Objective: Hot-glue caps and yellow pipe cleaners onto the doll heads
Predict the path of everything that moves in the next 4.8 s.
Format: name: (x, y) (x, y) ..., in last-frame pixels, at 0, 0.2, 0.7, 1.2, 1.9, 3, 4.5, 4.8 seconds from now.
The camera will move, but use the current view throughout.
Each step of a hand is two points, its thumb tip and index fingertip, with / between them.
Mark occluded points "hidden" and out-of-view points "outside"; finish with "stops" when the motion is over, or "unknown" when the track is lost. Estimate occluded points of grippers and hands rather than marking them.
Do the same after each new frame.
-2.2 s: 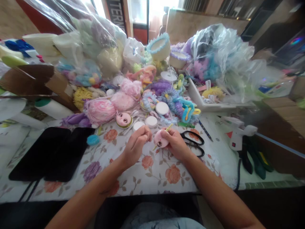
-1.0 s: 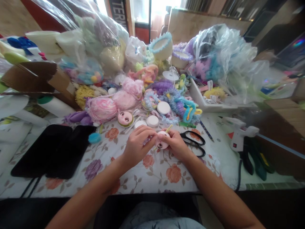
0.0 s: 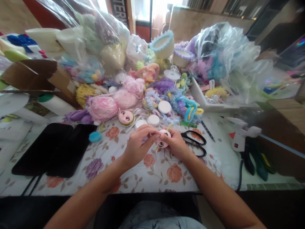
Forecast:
pink doll head with yellow stem: (163, 139) (163, 139) (163, 139) (168, 132) (162, 141) (161, 139) (144, 121) (147, 124)
white hot glue gun: (241, 132) (241, 132) (241, 132) (241, 132) (241, 132) (241, 132) (177, 136) (177, 136)
left hand: (158, 135)/(159, 136) (157, 136)/(160, 136) (156, 136)/(156, 139) (169, 168)/(170, 165) (157, 132)/(157, 124) (157, 137)/(161, 131) (146, 122)/(143, 114) (148, 125)/(146, 117)
right hand: (159, 134)/(159, 136) (159, 134)/(159, 136) (157, 134)/(159, 138) (167, 127)/(167, 129) (155, 152)/(158, 143) (170, 134)/(161, 128) (167, 145)/(165, 146) (167, 144)/(166, 149)

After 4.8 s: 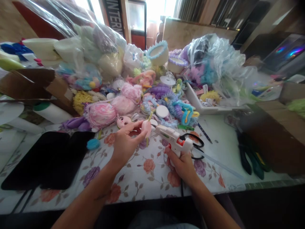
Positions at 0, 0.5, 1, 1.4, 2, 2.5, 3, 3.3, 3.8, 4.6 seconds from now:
pink doll head with yellow stem: (146, 129) (147, 129) (146, 127) (146, 125) (145, 125) (145, 125) (145, 125) (145, 124) (144, 123) (145, 122)
white hot glue gun: (175, 140) (176, 139) (175, 140) (175, 140) (173, 140) (174, 141) (173, 141) (172, 141) (170, 143) (240, 134)
left hand: (147, 130)/(144, 122) (149, 130)/(146, 122) (148, 129)/(144, 120) (146, 129)/(143, 119) (144, 129)/(142, 118) (145, 128)/(142, 118) (145, 128)/(143, 118) (145, 128)/(142, 118) (144, 127)/(141, 118) (142, 122)/(140, 115)
right hand: (166, 148)/(166, 153) (166, 147)/(168, 158) (166, 147)/(168, 160) (165, 147)/(168, 160) (165, 148)/(169, 161) (165, 149)/(166, 157) (165, 148)/(169, 161) (164, 149)/(169, 163) (163, 152)/(164, 159) (228, 137)/(228, 139)

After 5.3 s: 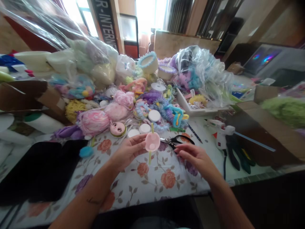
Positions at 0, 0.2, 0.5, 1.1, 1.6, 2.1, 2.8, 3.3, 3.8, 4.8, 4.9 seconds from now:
pink doll head with yellow stem: (152, 142) (153, 144) (151, 139) (181, 119) (176, 121) (174, 122) (158, 135) stops
white plastic cap: (145, 129) (145, 129) (145, 129) (145, 129) (145, 129) (146, 127) (146, 131) (148, 130) (151, 133) (154, 135) (155, 134)
left hand: (148, 142)/(151, 135) (148, 143)/(153, 136) (146, 139)/(143, 139) (131, 131)/(127, 125) (135, 140)/(136, 127) (149, 132)/(145, 125) (152, 137)/(146, 123) (144, 130)/(146, 121) (150, 136)/(150, 125) (155, 140)/(153, 127) (155, 141)/(154, 127)
right hand: (184, 150)/(179, 146) (160, 150)/(153, 138) (156, 142)/(149, 134) (186, 118)/(179, 116) (182, 119)/(176, 118) (180, 120)/(175, 119) (160, 138)/(157, 129) (162, 136)/(157, 129) (158, 140)/(156, 129) stops

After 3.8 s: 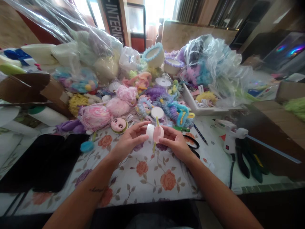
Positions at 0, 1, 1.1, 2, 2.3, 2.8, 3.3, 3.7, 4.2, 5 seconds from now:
pink doll head with yellow stem: (158, 134) (159, 135) (159, 134) (159, 133) (158, 135) (157, 134) (149, 132) (153, 135) (152, 138) (151, 142)
white plastic cap: (151, 132) (155, 134) (155, 133) (155, 132) (155, 133) (154, 132) (146, 128) hidden hidden hidden
left hand: (150, 135)/(151, 123) (155, 140)/(155, 125) (156, 140)/(155, 125) (160, 146)/(156, 125) (158, 146)/(156, 126) (158, 147)/(156, 126) (155, 137)/(153, 128) (156, 140)/(154, 129) (155, 140)/(154, 133) unknown
right hand: (159, 140)/(157, 127) (157, 142)/(156, 127) (157, 141)/(156, 126) (156, 141)/(157, 124) (155, 144)/(158, 125) (155, 142)/(158, 126) (158, 137)/(160, 127) (157, 140)/(158, 134) (153, 145)/(158, 141) (154, 140)/(158, 142)

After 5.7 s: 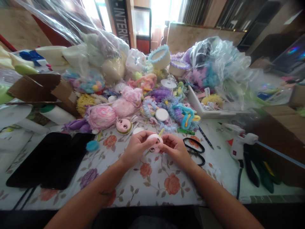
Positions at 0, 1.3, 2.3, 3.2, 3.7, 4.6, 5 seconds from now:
pink doll head with yellow stem: (154, 143) (162, 139) (161, 139) (148, 133) (149, 134) (154, 138) (153, 139)
translucent glue stick: hidden hidden hidden (172, 117) (169, 114) (161, 128) (161, 128)
left hand: (158, 138)/(157, 138) (160, 149)/(161, 131) (162, 150)/(161, 131) (153, 136)/(149, 125) (153, 136)/(150, 125) (154, 136)/(153, 129) (154, 137)/(153, 133)
right hand: (158, 146)/(160, 143) (160, 145)/(157, 134) (160, 146)/(158, 133) (176, 120)/(176, 122) (176, 122)/(177, 126) (154, 143)/(155, 139) (154, 144)/(153, 140)

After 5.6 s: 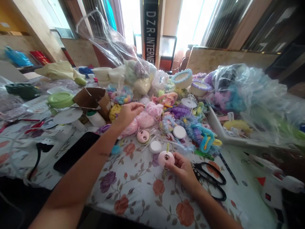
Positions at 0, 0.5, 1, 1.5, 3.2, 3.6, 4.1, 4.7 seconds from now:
pink doll head with yellow stem: (166, 160) (165, 157) (165, 158) (165, 158) (166, 158) (177, 157) (170, 160) (171, 162)
long yellow pipe cleaner: hidden hidden hidden hidden hidden (182, 124) (185, 140) (189, 140)
left hand: (144, 109)/(144, 108) (153, 108)/(150, 102) (144, 99)/(143, 100) (136, 112)/(134, 109) unknown
right hand: (166, 162)/(166, 160) (164, 160)/(164, 159) (164, 160)/(164, 159) (164, 161)/(165, 160) (165, 161)/(167, 160) (177, 156)/(176, 155) (171, 164)/(169, 158) (169, 164)/(174, 164)

